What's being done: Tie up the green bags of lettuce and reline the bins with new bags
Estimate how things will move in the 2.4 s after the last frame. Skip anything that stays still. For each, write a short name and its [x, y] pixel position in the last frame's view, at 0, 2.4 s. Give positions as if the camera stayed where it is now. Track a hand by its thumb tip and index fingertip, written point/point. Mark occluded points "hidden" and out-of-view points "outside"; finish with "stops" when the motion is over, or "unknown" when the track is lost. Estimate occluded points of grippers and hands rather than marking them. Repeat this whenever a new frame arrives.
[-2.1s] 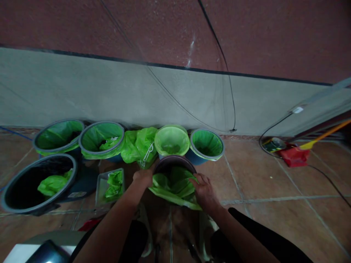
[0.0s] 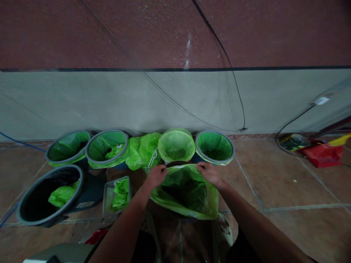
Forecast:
right hand: [195, 166]/[195, 171] [188, 174]/[192, 179]

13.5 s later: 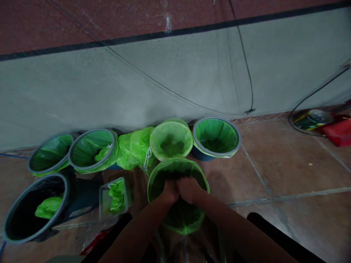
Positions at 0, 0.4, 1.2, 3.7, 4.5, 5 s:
left hand: [181, 189]/[182, 189] [186, 163]/[189, 170] [184, 165]/[186, 169] [160, 168]/[154, 162] [163, 166]/[167, 162] [161, 174]/[164, 174]
right hand: [178, 187]/[178, 190] [215, 168]/[208, 170] [199, 176]/[195, 172] [205, 197]/[201, 197] [184, 162]/[180, 160] [187, 164]/[183, 162]

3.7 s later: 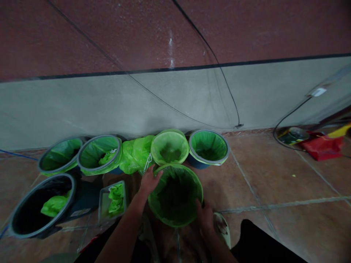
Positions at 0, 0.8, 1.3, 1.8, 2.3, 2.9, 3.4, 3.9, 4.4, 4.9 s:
green plastic bin liner: [175, 195] [175, 196] [176, 196] [176, 196] [178, 199] [176, 198] [176, 199] [176, 198] [176, 201] [176, 205]
dark round waste bin: [175, 198] [175, 198] [176, 198] [175, 198] [178, 201] [176, 201] [176, 201] [176, 201] [176, 203] [176, 207]
left hand: [160, 171]/[154, 166] [162, 170]/[166, 167] [160, 178]/[162, 178] [168, 169]/[166, 169] [158, 172]/[156, 162] [174, 166]/[176, 161] [172, 170]/[174, 171] [178, 166]/[177, 168] [175, 171]/[173, 171] [171, 174]/[170, 161]
right hand: [197, 199]/[194, 200] [181, 168]/[177, 166] [183, 169]/[179, 167] [176, 168]/[176, 168] [194, 177]/[193, 180] [190, 176]/[190, 170] [192, 175]/[190, 177] [188, 166]/[185, 167] [183, 173]/[181, 172] [192, 181]/[190, 180]

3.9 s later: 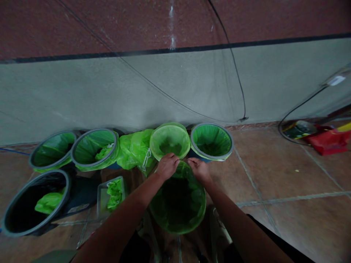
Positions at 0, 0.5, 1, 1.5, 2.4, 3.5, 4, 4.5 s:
left hand: [179, 162]/[178, 164] [175, 167]/[174, 167] [171, 171]/[171, 156] [174, 170]/[173, 163] [171, 172]/[173, 175] [179, 169]/[178, 171] [160, 168]/[160, 158] [164, 169]/[166, 170]
right hand: [190, 162]/[186, 163] [185, 169]/[182, 168] [194, 178]/[192, 177] unknown

